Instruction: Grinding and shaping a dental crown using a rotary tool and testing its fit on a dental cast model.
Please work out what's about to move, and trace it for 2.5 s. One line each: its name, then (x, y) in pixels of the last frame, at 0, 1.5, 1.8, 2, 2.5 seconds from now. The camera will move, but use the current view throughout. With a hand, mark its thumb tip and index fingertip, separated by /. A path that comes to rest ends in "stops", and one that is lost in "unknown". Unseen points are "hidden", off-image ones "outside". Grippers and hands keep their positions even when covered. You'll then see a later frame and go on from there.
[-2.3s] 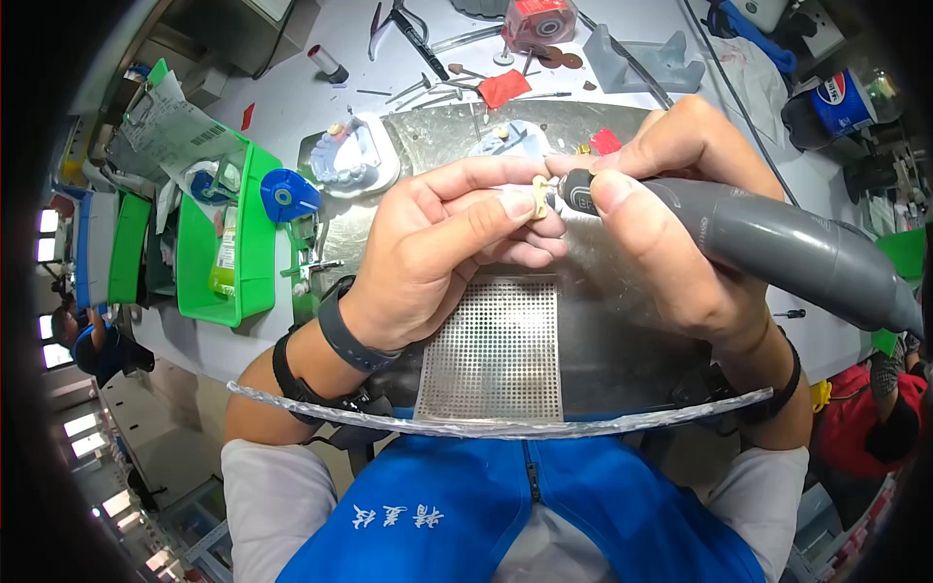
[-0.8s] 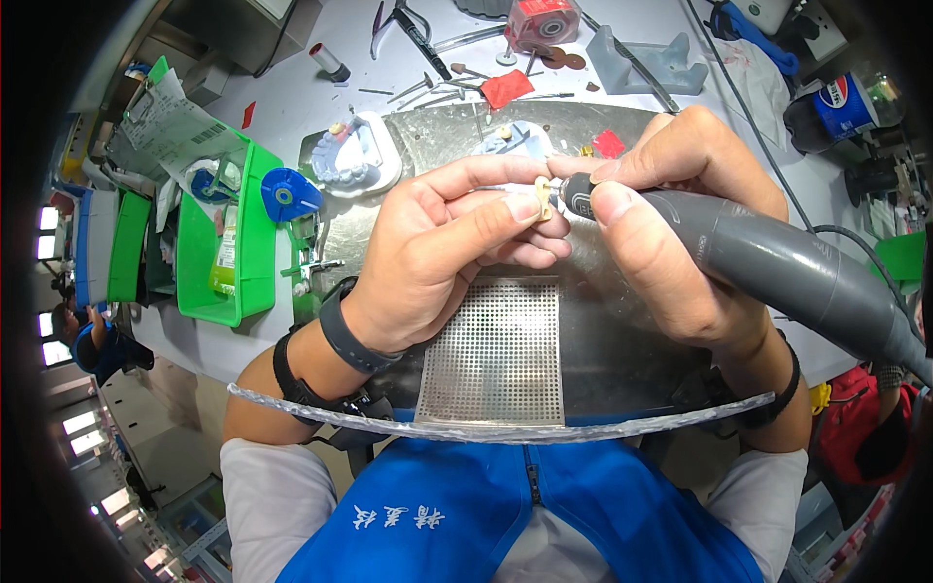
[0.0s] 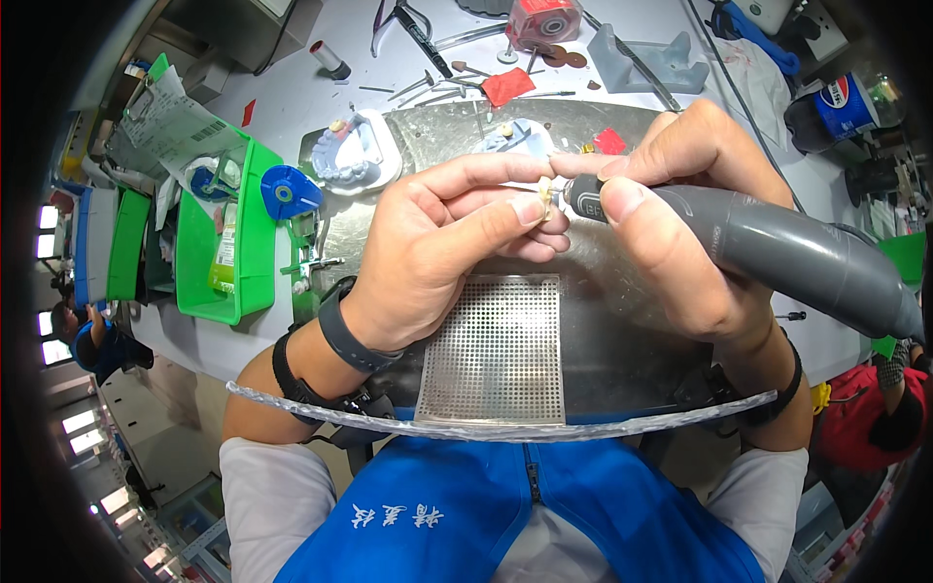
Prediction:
ivory dental crown bridge: (545, 197) (560, 186) (597, 150) (592, 157) (590, 163)
dark gray rotary handpiece: (744, 238) (656, 41) stops
left hand: (514, 200)/(537, 167) (528, 201)/(532, 147) unknown
right hand: (626, 192)/(635, 196) (573, 215)/(543, 163) (598, 176)/(608, 151) (595, 180)/(607, 163) (594, 192)/(603, 172)

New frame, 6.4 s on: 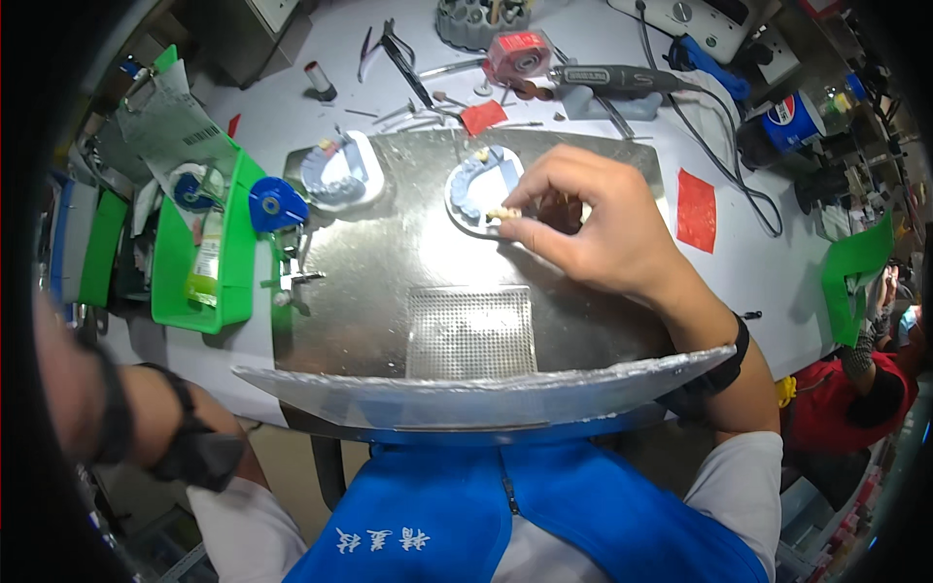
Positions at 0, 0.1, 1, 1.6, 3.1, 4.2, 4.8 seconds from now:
ivory dental crown bridge: (503, 214) (497, 218) (500, 220) (532, 216) (514, 213) (518, 237) (527, 232)
blue-gray dental cast on white base: (484, 192) (484, 192) (492, 197) (519, 235) (507, 241) stops
right hand: (509, 229)/(516, 207) (506, 232)/(513, 211) (525, 244)/(512, 202) (520, 265)/(513, 194) (525, 284)/(533, 190) (507, 282)/(532, 211) (524, 275)/(522, 208)

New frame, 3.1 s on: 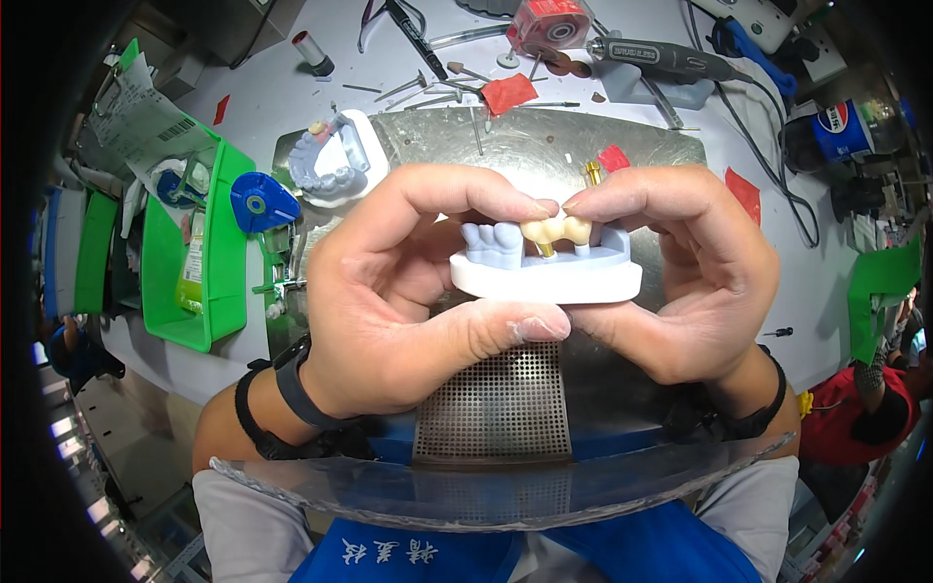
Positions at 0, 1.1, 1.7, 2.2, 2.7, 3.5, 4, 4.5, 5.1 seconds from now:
ivory dental crown bridge: (555, 230) (561, 266) (572, 256) (578, 249) (548, 226) (528, 218) (555, 239) (549, 238) (559, 244)
blue-gray dental cast on white base: (545, 265) (549, 273) (544, 264) (541, 267) (536, 262) (580, 298) (590, 326) (596, 328) (596, 336)
left hand: (554, 365)/(516, 198) (548, 367)/(514, 237) (555, 355)/(519, 230) (551, 353)/(503, 229) (528, 353)/(521, 200) (501, 334)/(508, 226) (533, 326)/(539, 218) (532, 331)/(530, 207) (530, 333)/(530, 218)
right hand: (559, 309)/(581, 201) (540, 310)/(585, 238) (560, 301)/(568, 229) (566, 315)/(608, 262) (554, 298)/(571, 197) (553, 286)/(577, 170) (561, 292)/(582, 206) (569, 304)/(584, 217) (573, 306)/(591, 213)

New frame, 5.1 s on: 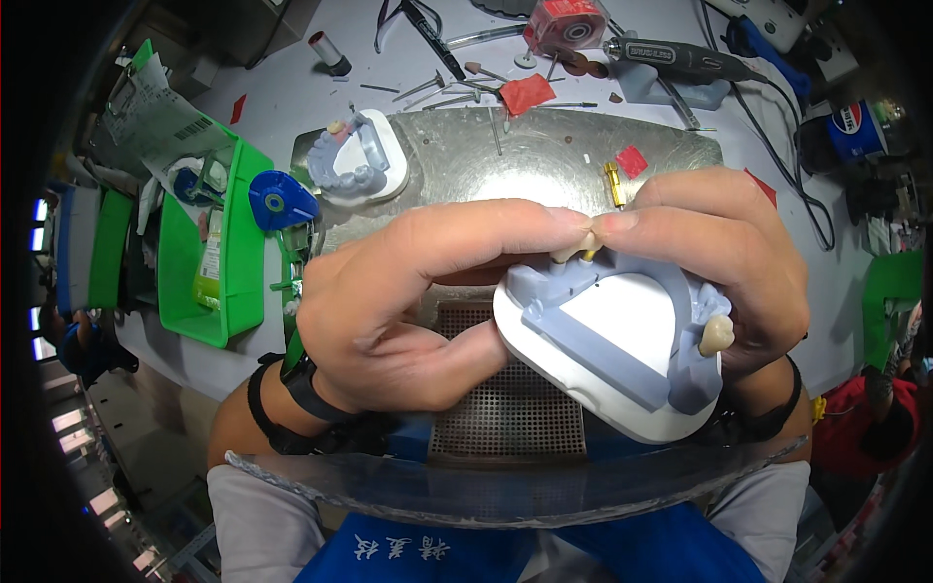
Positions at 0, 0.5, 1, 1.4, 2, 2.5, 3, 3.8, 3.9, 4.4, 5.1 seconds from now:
ivory dental crown bridge: (577, 245) (579, 241) (572, 214) (525, 190) (538, 191) (539, 193) (529, 190) (492, 168) (484, 169) (491, 179) (508, 183)
blue-gray dental cast on white base: (614, 337) (609, 333) (598, 295) (544, 245) stops
left hand: (548, 333)/(550, 218) (545, 332)/(541, 216) (541, 325)/(544, 180) (524, 210)/(530, 138) (527, 196)/(519, 186) (524, 204)/(526, 187) (521, 203)/(532, 169) (461, 178)/(493, 120) (444, 175)/(483, 121) (450, 176)/(478, 112) (465, 178)/(510, 126)
right hand: (591, 306)/(610, 214) (584, 301)/(610, 212) (570, 277)/(613, 188) (588, 253)/(569, 211) (567, 290)/(571, 246) (567, 295)/(571, 251) (564, 296)/(567, 251) (568, 287)/(571, 243) (565, 285)/(570, 237) (559, 279)/(573, 237) (711, 60)/(678, 77)

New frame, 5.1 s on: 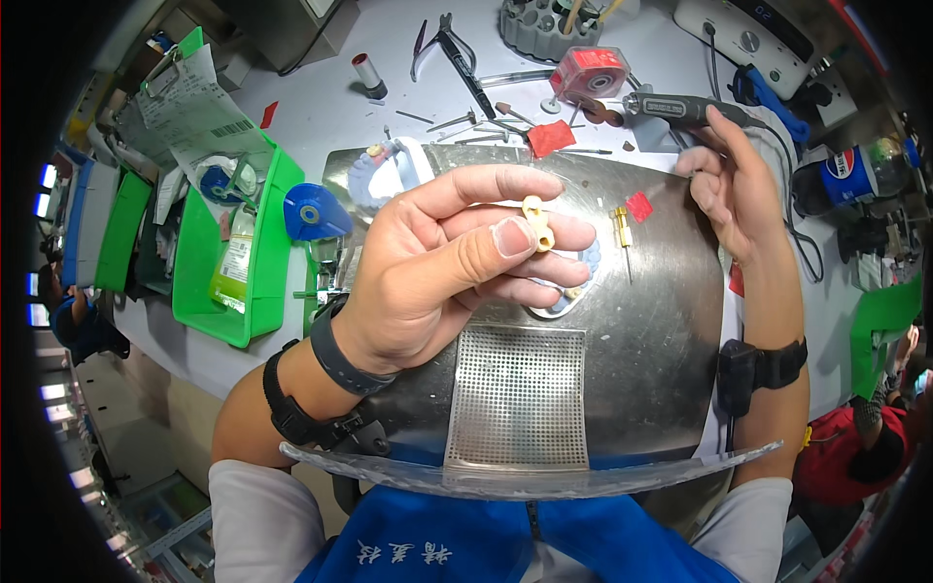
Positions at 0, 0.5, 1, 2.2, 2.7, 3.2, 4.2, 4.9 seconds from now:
ivory dental crown bridge: (538, 223) (551, 229) (550, 237) (567, 250) (568, 253) (564, 250) (563, 245) (556, 240)
dark gray rotary handpiece: (691, 111) (777, 223) (740, 326) (724, 331) (726, 328) (730, 322) (722, 340) (737, 318)
left hand: (504, 216)/(542, 172) (522, 233)/(551, 183) (529, 237)/(549, 189) (548, 261)/(571, 206) (549, 265)/(575, 214) (543, 256)/(566, 207) (547, 254)/(558, 206) (535, 240)/(566, 203)
right hand: (717, 113)/(685, 127) (787, 231)/(757, 157) (688, 349)/(715, 286) (660, 327)/(661, 279) (657, 319)/(652, 276) (666, 311)/(660, 268) (649, 323)/(650, 282) (659, 313)/(657, 272)

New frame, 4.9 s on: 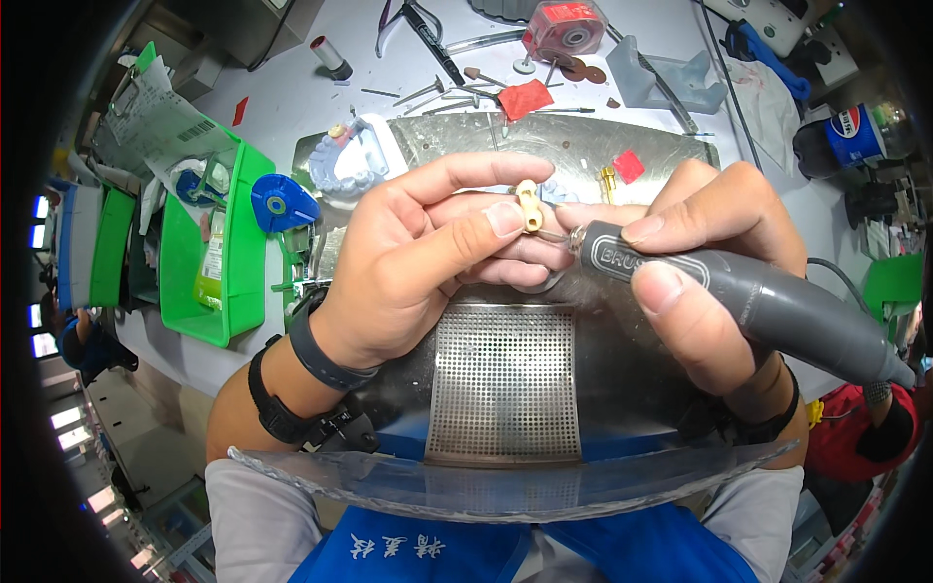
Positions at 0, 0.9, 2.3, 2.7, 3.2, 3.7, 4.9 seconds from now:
ivory dental crown bridge: (529, 207) (539, 226) (539, 232) (539, 229) (531, 204) (523, 180) (543, 174)
dark gray rotary handpiece: (744, 291) (731, 289) (748, 273) (774, 245) (802, 187) (686, 62) (682, 61)
left hand: (503, 208)/(541, 166) (514, 230)/(556, 194) (504, 226)/(553, 195) (513, 230)/(548, 195) (490, 222)/(534, 180) (506, 195)/(523, 166) (544, 271)/(563, 144)
right hand: (650, 285)/(646, 236) (663, 276)/(659, 221) (687, 262)/(671, 210) (725, 221)/(697, 194) (761, 134)/(713, 129) (689, 67)/(668, 91) (632, 248)/(608, 213)

